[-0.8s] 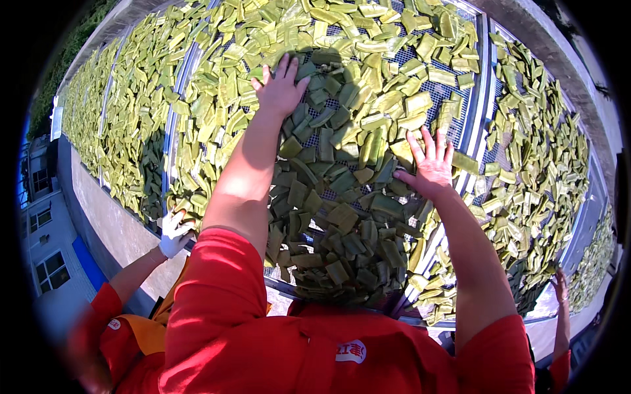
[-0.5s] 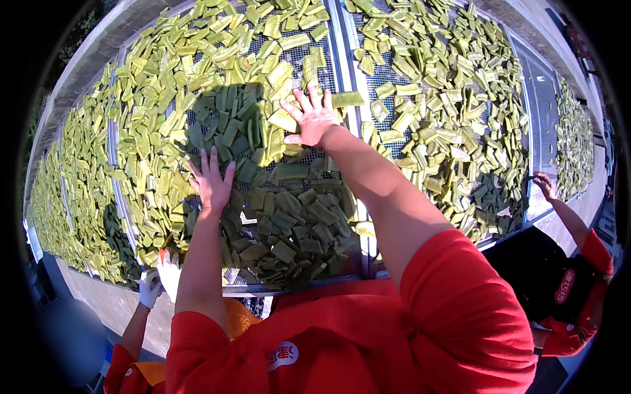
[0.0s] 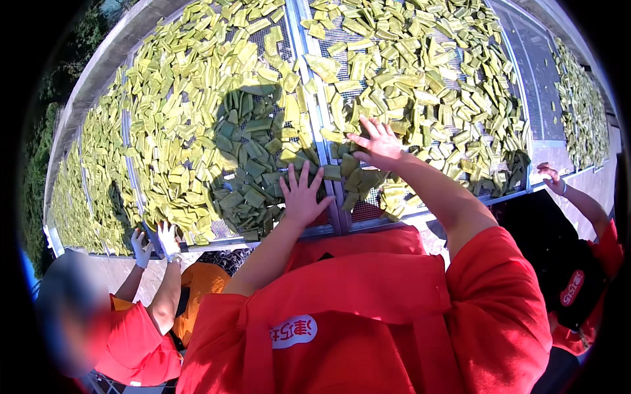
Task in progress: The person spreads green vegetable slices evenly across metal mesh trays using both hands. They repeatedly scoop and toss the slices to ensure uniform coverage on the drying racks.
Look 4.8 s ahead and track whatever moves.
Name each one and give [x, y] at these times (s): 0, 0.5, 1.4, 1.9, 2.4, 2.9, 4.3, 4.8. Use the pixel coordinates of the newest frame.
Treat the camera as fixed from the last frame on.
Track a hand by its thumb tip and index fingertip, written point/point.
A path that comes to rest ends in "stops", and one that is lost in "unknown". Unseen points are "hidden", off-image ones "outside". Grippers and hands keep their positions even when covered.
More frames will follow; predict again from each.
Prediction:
batch of green vegetable slices: [222, 133] [218, 140] [213, 112] [213, 112] [213, 112] [213, 112] [210, 142] [215, 135]
batch of green vegetable slices: [419, 103] [419, 109] [426, 95] [427, 90] [418, 84] [410, 77] [415, 74] [427, 64]
left hand: [328, 198]/[319, 168] [308, 197]/[290, 177] [355, 180]/[343, 157] [320, 234]/[316, 220] [331, 253]/[324, 244] [358, 267]/[347, 259] [320, 201]/[300, 183] [229, 188]/[205, 176]
right hand: [358, 150]/[351, 129] [393, 200]/[384, 172] [411, 171]/[404, 149] [426, 184]/[429, 159] [502, 141]/[512, 142] [488, 100]/[496, 95] [435, 197]/[433, 178] [411, 204]/[408, 185]

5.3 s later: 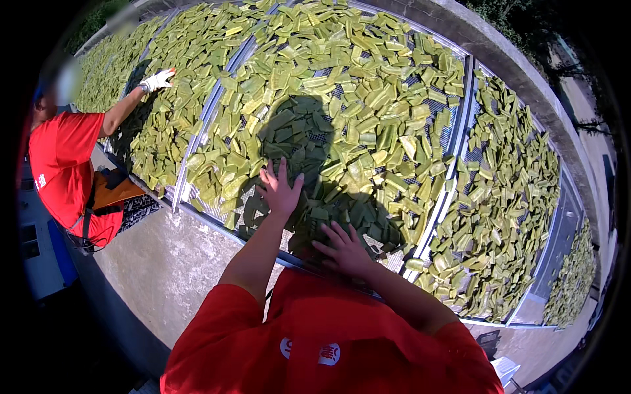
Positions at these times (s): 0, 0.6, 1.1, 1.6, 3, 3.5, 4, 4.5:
batch of green vegetable slices: [330, 138] [332, 120] [336, 122] [356, 133] hidden hidden hidden hidden
left hand: [294, 176]/[273, 159] [290, 183]/[270, 143] [286, 179]/[268, 140] [275, 158]/[265, 132] [494, 339]/[502, 334] [529, 305]/[536, 294] [544, 311]/[549, 302] [545, 304]/[549, 293]
right hand: [330, 260]/[321, 239] [362, 119]/[369, 98] [409, 125]/[420, 109] [363, 271]/[378, 253] [392, 373]/[385, 371] [473, 377]/[470, 377] unknown

